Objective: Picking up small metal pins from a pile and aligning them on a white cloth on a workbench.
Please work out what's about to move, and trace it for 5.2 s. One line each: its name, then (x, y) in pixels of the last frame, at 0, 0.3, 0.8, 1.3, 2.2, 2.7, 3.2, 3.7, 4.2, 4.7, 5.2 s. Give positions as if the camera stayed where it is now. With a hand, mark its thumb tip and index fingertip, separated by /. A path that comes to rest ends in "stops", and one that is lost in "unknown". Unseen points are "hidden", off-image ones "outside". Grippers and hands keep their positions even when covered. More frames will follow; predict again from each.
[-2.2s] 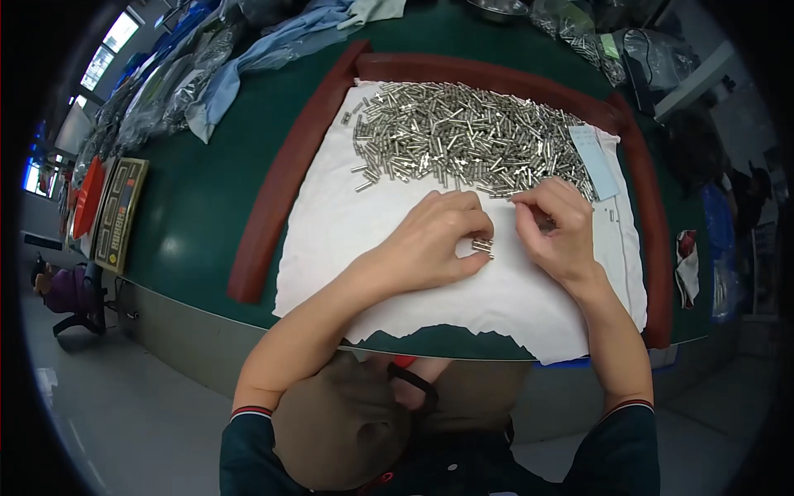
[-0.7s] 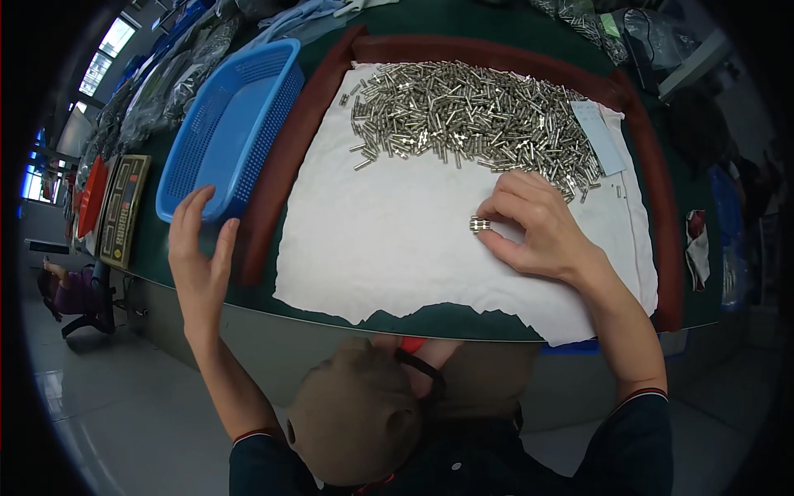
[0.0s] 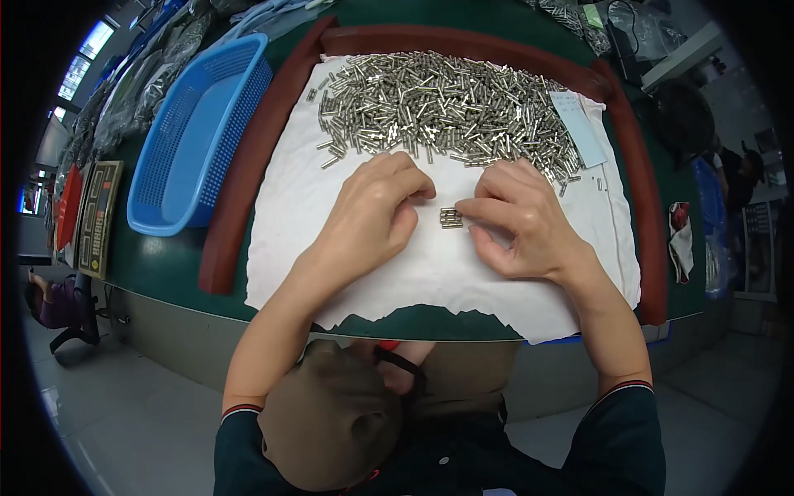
small bunch of metal pins: (450, 218) (449, 214) (450, 210) (448, 202) (450, 217) hidden hidden hidden (464, 186) (459, 184) (454, 188)
left hand: (401, 210)/(420, 198) (397, 204)/(420, 196) (404, 203)/(426, 190) (408, 203)/(427, 191) (413, 211)/(426, 207) (442, 233)/(439, 215) (429, 230)/(430, 222) (430, 216)/(428, 210) (451, 170)/(465, 180) (443, 173)/(466, 182) (441, 174)/(469, 183)
right hand: (478, 232)/(466, 213) (469, 232)/(457, 209) (472, 240)/(465, 235) (477, 215)/(463, 205) (480, 219)/(469, 213) (502, 174)/(487, 168) (502, 169)/(493, 165) (500, 168)/(486, 160) (451, 211)/(455, 156) (460, 200)/(458, 170) (466, 199)/(453, 170)

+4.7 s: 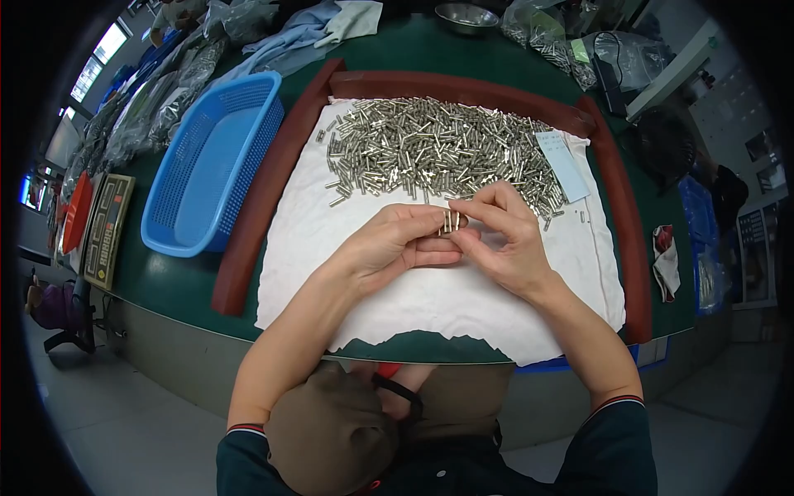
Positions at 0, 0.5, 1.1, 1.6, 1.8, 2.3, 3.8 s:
small bunch of metal pins: (452, 222) (447, 226) (350, 173) (208, 184) (208, 184) (208, 184) hidden
left hand: (438, 212)/(458, 221) (436, 214)/(461, 221) (336, 154)/(356, 156) (310, 146)/(314, 125) (429, 178)/(436, 133) (411, 285)/(420, 220) (416, 255)/(411, 237)
right hand: (453, 236)/(450, 210) (458, 236)/(446, 210) (495, 199)/(491, 173) (479, 207)/(473, 174) (444, 219)/(469, 158) (445, 255)/(444, 230) (443, 249)/(436, 230)

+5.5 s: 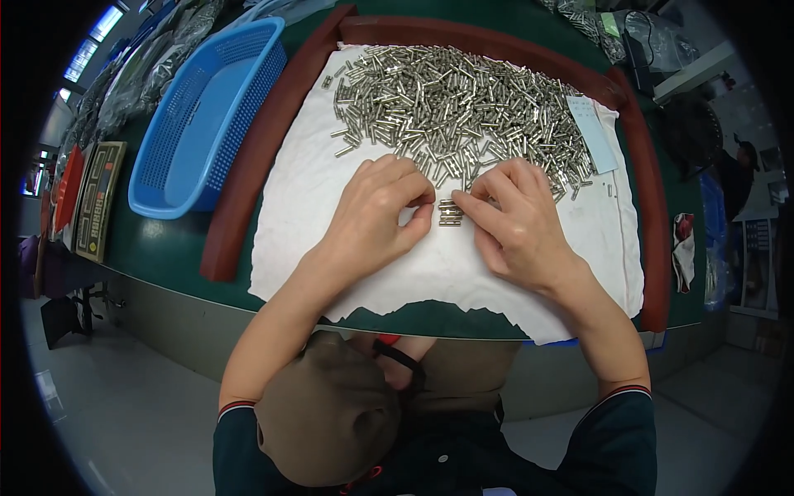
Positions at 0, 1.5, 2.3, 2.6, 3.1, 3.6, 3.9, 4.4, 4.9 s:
small bunch of metal pins: (450, 213) (450, 230) (451, 226) stops
right hand: (480, 221)/(461, 200) (481, 241)/(456, 225) (480, 254)/(470, 245) (483, 247)/(457, 233) unknown

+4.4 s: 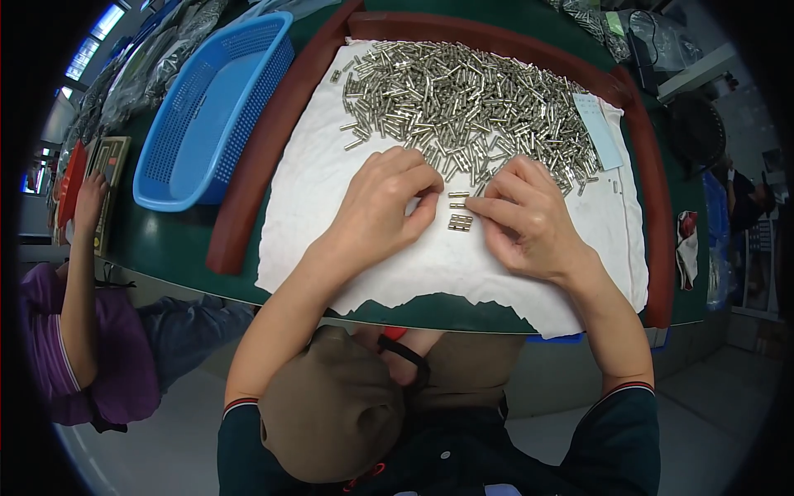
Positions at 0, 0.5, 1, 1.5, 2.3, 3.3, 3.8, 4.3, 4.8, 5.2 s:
small bunch of metal pins: (459, 215) (460, 215) (471, 210) (464, 200) hidden hidden hidden hidden (469, 199) (494, 174)
right hand: (491, 220)/(470, 207) (487, 222)/(472, 212) (478, 232)/(475, 188) (484, 219)/(475, 187) (492, 206)/(496, 200) (487, 203)/(493, 195) (481, 199)/(490, 196) (481, 197)/(481, 194) (476, 204)/(481, 201) (501, 181)/(504, 181)

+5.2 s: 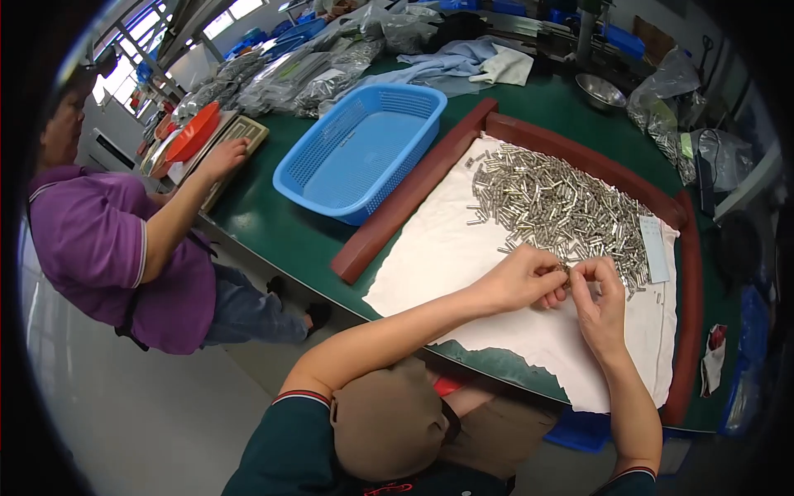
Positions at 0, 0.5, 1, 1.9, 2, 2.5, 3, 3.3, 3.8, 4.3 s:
small bunch of metal pins: (564, 269) (554, 276) (555, 280) (553, 276) (553, 279) (553, 274) (553, 275) (554, 274) (546, 265) (377, 146)
left hand: (558, 278)/(555, 289) (553, 271)/(557, 292) (547, 276)/(553, 291) (539, 265)/(561, 281) (540, 269)/(562, 282) (552, 280)/(567, 285) (549, 284)/(565, 285) (552, 281)/(565, 284) (536, 256)/(564, 274) (382, 151)/(384, 145)
right hand: (568, 275)/(570, 276) (568, 271)/(564, 277) (562, 274)/(561, 276) (553, 285)/(556, 265) (547, 291)/(551, 266) (553, 285)/(553, 254) (557, 285)/(557, 252) (557, 284)/(559, 251) (565, 279)/(569, 246) (591, 264)/(590, 246)

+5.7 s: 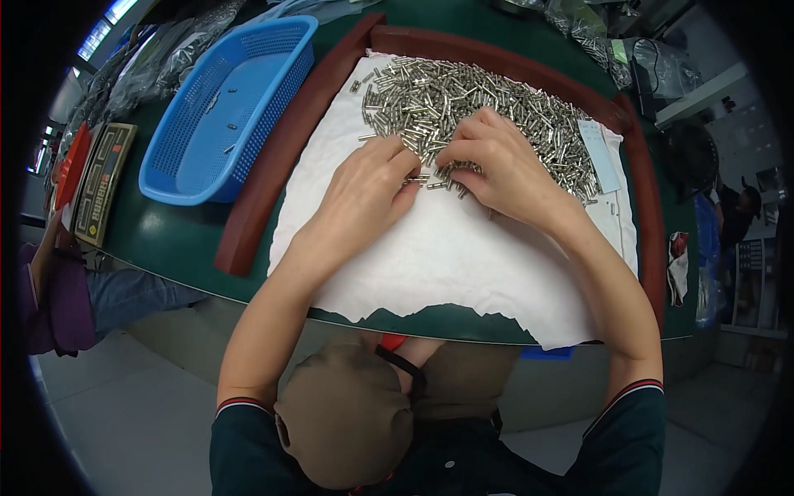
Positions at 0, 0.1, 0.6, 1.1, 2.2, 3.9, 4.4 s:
small bunch of metal pins: hidden hidden (444, 208) (445, 208) (451, 229) stops
left hand: (407, 187)/(404, 173) (407, 186)/(403, 172) (423, 191)/(414, 178) (416, 196)/(430, 182) (420, 224)/(439, 200) (416, 197)/(426, 188) (412, 193)/(421, 185)
right hand: (455, 173)/(445, 162) (455, 175)/(446, 163) (460, 227)/(460, 215) (452, 238)/(457, 195) (461, 276)/(469, 263) (470, 220)/(487, 223) (410, 305)/(460, 197)

